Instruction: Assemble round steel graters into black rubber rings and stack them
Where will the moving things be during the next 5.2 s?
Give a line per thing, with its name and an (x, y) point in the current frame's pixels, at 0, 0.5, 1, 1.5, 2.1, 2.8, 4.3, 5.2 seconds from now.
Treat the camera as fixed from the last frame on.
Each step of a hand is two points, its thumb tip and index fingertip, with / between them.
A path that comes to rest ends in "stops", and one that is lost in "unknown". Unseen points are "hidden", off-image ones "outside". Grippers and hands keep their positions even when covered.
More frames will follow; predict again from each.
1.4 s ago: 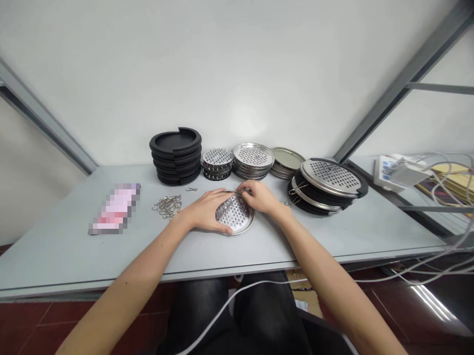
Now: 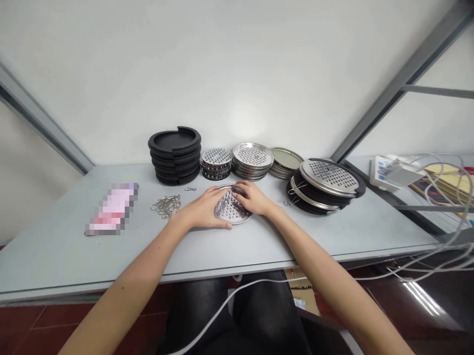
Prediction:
right hand: (233, 193)/(231, 188) (230, 199)/(231, 189) (230, 199)/(230, 190) (233, 196)/(232, 177) (231, 196)/(231, 176) (229, 198)/(231, 180) (234, 191)/(233, 176) (243, 182)/(238, 180)

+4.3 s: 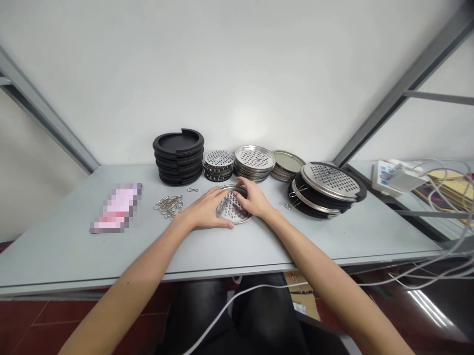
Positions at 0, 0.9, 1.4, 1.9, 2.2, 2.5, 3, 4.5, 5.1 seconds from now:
right hand: (235, 192)/(235, 178) (244, 184)/(240, 182) (254, 177)/(252, 170) (255, 175)/(253, 170) (253, 177)/(251, 167) (253, 177)/(251, 164) (256, 175)/(252, 163) (263, 167)/(254, 166) (267, 165)/(260, 162)

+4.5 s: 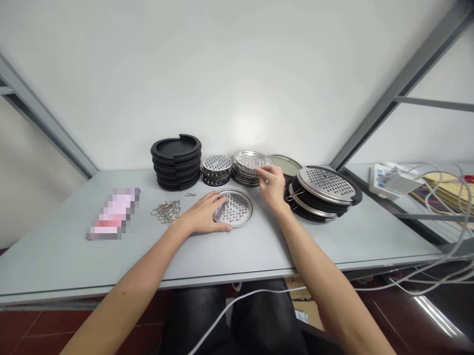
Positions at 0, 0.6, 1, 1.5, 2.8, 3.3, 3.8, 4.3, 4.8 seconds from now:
round perforated steel grater lid: (253, 160) (253, 160) (253, 160) (258, 154) (229, 181) (228, 186) (228, 186) (230, 197) (233, 206)
left hand: (233, 231)/(229, 197) (232, 231)/(229, 197) (232, 231)/(229, 198) (232, 231)/(229, 198) (228, 206)/(209, 164) (230, 213)/(215, 167) (232, 214)/(211, 167) (233, 218)/(215, 179) (234, 228)/(222, 185)
right hand: (260, 172)/(251, 171) (264, 170)/(257, 167) (260, 171)/(252, 170) (265, 168)/(257, 166) (252, 177)/(247, 171) (249, 178)/(244, 174) (247, 179)/(245, 170) (245, 182)/(243, 182) (243, 190)/(243, 193)

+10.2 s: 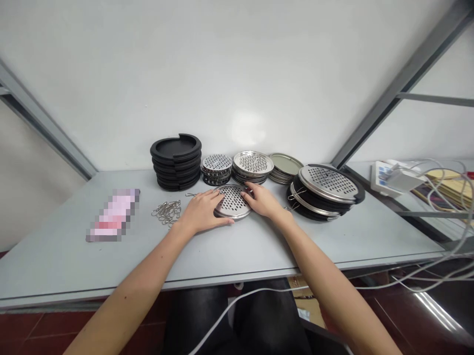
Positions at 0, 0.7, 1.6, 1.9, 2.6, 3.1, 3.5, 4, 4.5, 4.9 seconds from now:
round steel grater dish with toothed centre: hidden (229, 194) (231, 192) (232, 192) (232, 183) (233, 198) (230, 186) (230, 187) (231, 189) (232, 191)
round perforated steel grater lid: (231, 201) (229, 189) (231, 188) (232, 188) (232, 176) (232, 194) (230, 180) (229, 182) (231, 185) (232, 188)
left hand: (233, 223)/(226, 196) (220, 193)/(217, 189) (224, 198)/(223, 183) (223, 197)/(225, 187) (217, 185)/(215, 180) (228, 202)/(231, 189) (218, 188)/(219, 181) (220, 189)/(218, 184) (226, 196)/(227, 186) (224, 196)/(224, 185)
right hand: (242, 192)/(243, 185) (236, 195)/(232, 186) (242, 191)/(239, 186) (240, 192)/(241, 175) (243, 188)/(241, 182) (240, 198)/(232, 190) (243, 190)/(243, 176) (244, 189)/(244, 179) (244, 189)/(242, 177) (243, 192)/(243, 185)

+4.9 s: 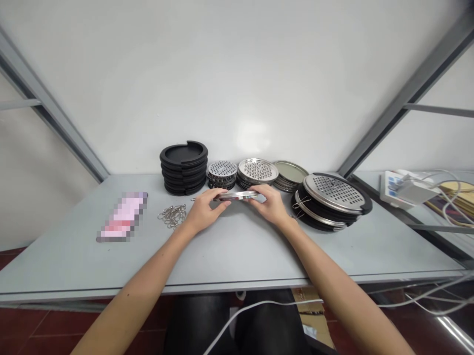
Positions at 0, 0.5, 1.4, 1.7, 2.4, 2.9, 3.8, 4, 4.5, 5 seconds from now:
round perforated steel grater lid: (237, 194) (236, 194) (240, 189) (239, 198) (237, 199) (238, 206) (249, 213) stops
left hand: (229, 202)/(230, 191) (231, 203)/(232, 194) (218, 191)/(221, 185) (224, 197)/(224, 193) (230, 208)/(226, 192) (233, 220)/(229, 196) (236, 220)/(237, 203) (235, 215)/(236, 201) (205, 171)/(202, 159) (198, 164)/(198, 159)
right hand: (248, 198)/(248, 191) (246, 200)/(245, 189) (250, 197)/(248, 188) (243, 205)/(240, 196) (242, 211)/(238, 200) (241, 210)/(239, 197) (242, 205)/(240, 197) stops

